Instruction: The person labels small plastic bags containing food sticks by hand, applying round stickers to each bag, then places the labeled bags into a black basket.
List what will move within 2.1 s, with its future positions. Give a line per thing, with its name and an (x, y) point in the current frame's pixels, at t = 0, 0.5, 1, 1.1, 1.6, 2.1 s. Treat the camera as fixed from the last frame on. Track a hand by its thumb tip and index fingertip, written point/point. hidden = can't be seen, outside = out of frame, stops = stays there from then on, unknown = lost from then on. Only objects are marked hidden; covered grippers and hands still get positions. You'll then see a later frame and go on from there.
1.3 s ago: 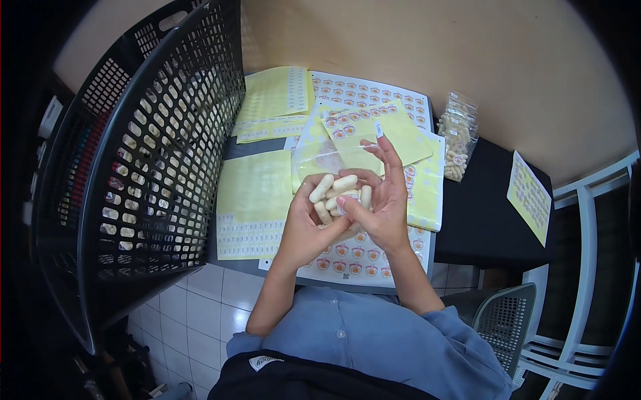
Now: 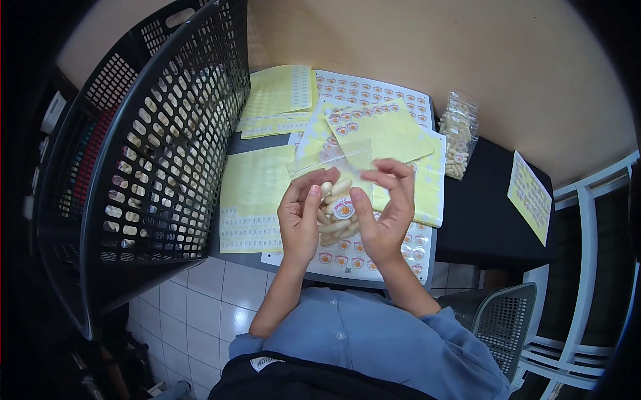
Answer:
clear plastic bag of food sticks: (334, 198) (335, 199) (339, 192) (339, 191) (343, 187) (354, 190)
small white rectangular label sticker: (354, 171) (315, 187) (315, 186) (315, 185) (313, 181) (312, 177)
right hand: (351, 191)/(359, 177) (325, 193)/(328, 191) (325, 189)/(329, 186) (323, 188)/(329, 186) (333, 185)/(354, 188) (364, 209)/(378, 170)

